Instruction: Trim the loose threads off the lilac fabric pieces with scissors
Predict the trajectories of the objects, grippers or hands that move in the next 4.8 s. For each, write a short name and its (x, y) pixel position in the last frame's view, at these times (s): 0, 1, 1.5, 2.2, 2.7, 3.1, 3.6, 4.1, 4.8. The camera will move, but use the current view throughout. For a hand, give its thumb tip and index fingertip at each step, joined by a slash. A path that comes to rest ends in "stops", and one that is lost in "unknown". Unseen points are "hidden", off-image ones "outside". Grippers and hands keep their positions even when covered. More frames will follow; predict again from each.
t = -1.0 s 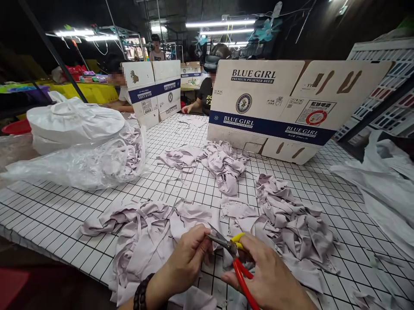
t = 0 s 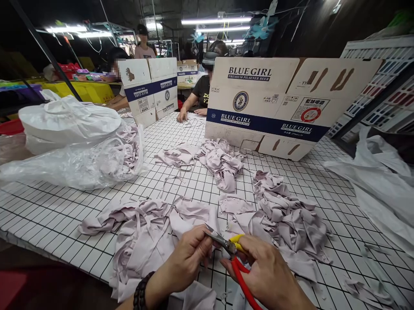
red and yellow scissors: (234, 255) (220, 236) (250, 227) (206, 229) (248, 208) (257, 231) (251, 236) (258, 243) (258, 266)
lilac fabric piece: (193, 219) (191, 214) (182, 153) (175, 153) stops
lilac fabric piece: hidden hidden (147, 258) (171, 251) (217, 219) (225, 219) (221, 223) (235, 231) (246, 222)
left hand: (213, 237)/(215, 251) (209, 231)/(211, 228) (182, 135)/(181, 141) (153, 249)/(160, 232) (197, 213)/(195, 209) (233, 237)/(227, 238) (237, 247)/(240, 255) (233, 257)/(242, 267) (234, 241)/(235, 261)
right hand: (224, 257)/(245, 263) (208, 244)/(214, 233) (230, 221)/(241, 230) (206, 233)/(206, 231) (238, 214)/(240, 210) (244, 233)/(252, 234) (232, 230)/(238, 232) (235, 242)/(244, 242) (248, 279)/(262, 273)

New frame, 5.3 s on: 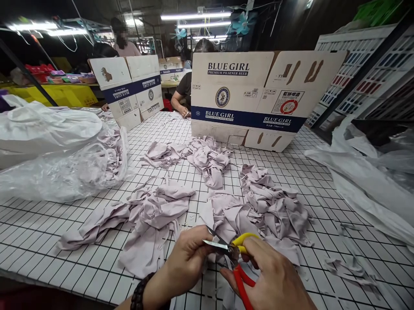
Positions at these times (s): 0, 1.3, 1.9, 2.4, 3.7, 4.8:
red and yellow scissors: (236, 259) (256, 231) (226, 205) hidden (220, 264) (237, 263)
lilac fabric piece: (219, 220) (212, 223) (194, 236) (193, 237) (191, 240) (196, 230)
left hand: (213, 243)/(219, 259) (209, 237)/(209, 258) (165, 212)/(168, 224) (203, 266)/(199, 261) (209, 262)/(206, 284) (202, 247)/(208, 259)
right hand: (226, 268)/(239, 262) (235, 232)/(243, 234) (220, 210)/(226, 212) unknown

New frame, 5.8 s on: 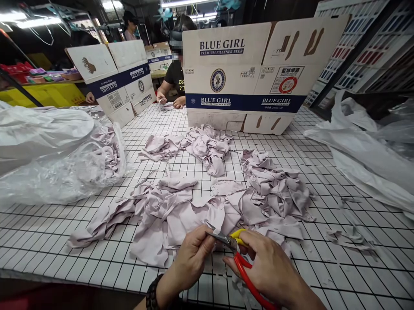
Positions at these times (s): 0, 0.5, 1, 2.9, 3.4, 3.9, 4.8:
red and yellow scissors: (236, 250) (236, 250) (240, 249) hidden (232, 222) (221, 223) (234, 259)
lilac fabric piece: (200, 217) (199, 218) (199, 218) (160, 146) stops
lilac fabric piece: hidden hidden hidden (166, 199) (156, 206) (168, 222) (183, 219)
left hand: (214, 236)/(217, 248) (214, 234)/(219, 246) (212, 231)/(216, 245) (166, 173)/(165, 171) (198, 223)/(203, 218) (237, 309)/(253, 298) (222, 228)/(223, 235)

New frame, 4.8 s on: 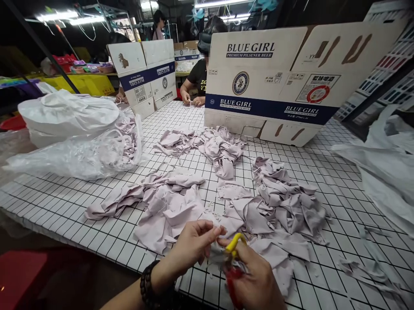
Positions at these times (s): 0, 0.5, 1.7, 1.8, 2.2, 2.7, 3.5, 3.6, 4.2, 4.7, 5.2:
red and yellow scissors: (230, 261) hidden (213, 236) (212, 236) (212, 235) (213, 237) (211, 238) (211, 238) (217, 231) (206, 211) (199, 214)
lilac fabric piece: (186, 212) (176, 210) (174, 205) (174, 206) (174, 206) (174, 206) (174, 206) (174, 206) (173, 206) (164, 206) (176, 190)
left hand: (223, 228)/(222, 236) (196, 227)/(206, 227) (189, 223)/(188, 240) (190, 224)/(187, 241) (188, 223)/(190, 237) (189, 224)/(193, 236) (186, 223)/(193, 235) (186, 223)/(192, 236) (184, 221)/(192, 234) (164, 175)/(171, 183) (171, 146)/(178, 156)

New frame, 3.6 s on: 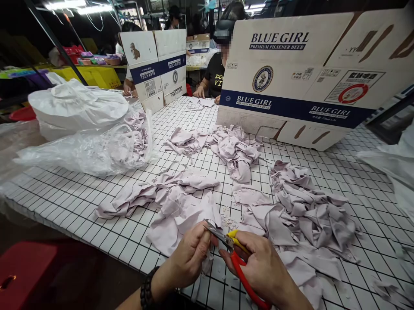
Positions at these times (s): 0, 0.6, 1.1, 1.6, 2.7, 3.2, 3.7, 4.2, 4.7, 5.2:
red and yellow scissors: (234, 251) (241, 244) (222, 217) (220, 223) (247, 223) (237, 226) (240, 234) (244, 242) (237, 252) (236, 251)
lilac fabric piece: (193, 213) (193, 213) (192, 215) (199, 195) (192, 214) (189, 217) (189, 216) (183, 215) stops
left hand: (209, 234)/(215, 248) (207, 232)/(214, 246) (190, 182)/(197, 191) (203, 150)/(209, 162) (216, 237)/(212, 237) (210, 238)/(210, 244) (212, 240)/(220, 246) (208, 233)/(217, 242) (212, 238)/(214, 255) (211, 238)/(212, 256)
right hand: (222, 249)/(246, 256) (225, 246)/(239, 251) (205, 227)/(217, 215) (204, 229)/(211, 221) (223, 220)/(232, 219) (216, 224)/(227, 227) (216, 232)/(228, 233) (223, 247)/(234, 244) (229, 256)/(246, 257) (228, 252)/(246, 259)

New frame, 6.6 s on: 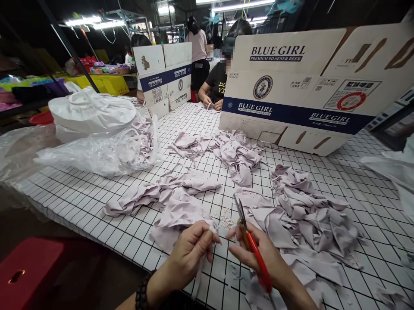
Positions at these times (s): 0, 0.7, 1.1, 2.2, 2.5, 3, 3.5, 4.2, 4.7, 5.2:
red and yellow scissors: (248, 236) (271, 233) (240, 232) (214, 224) (221, 224) (221, 224) (218, 220) (218, 235) stops
lilac fabric piece: (183, 214) (199, 126) (189, 144) stops
lilac fabric piece: hidden (176, 224) (176, 224) (176, 229) (176, 227) (175, 221) (170, 216) stops
left hand: (212, 232)/(218, 244) (200, 111)/(204, 117) (202, 180)/(192, 185) (200, 239)/(203, 248) (205, 237)/(210, 245) (201, 231)/(207, 237) (191, 219)/(200, 226) (198, 224)/(199, 236) stops
right hand: (226, 246)/(231, 239) (249, 222)/(250, 232) (222, 232)/(231, 233) (199, 233)/(210, 229) (203, 229)/(212, 227) (203, 230)/(214, 226) (200, 225)/(211, 225) (212, 242)/(225, 239) (210, 241)/(227, 243) (211, 242)/(231, 243)

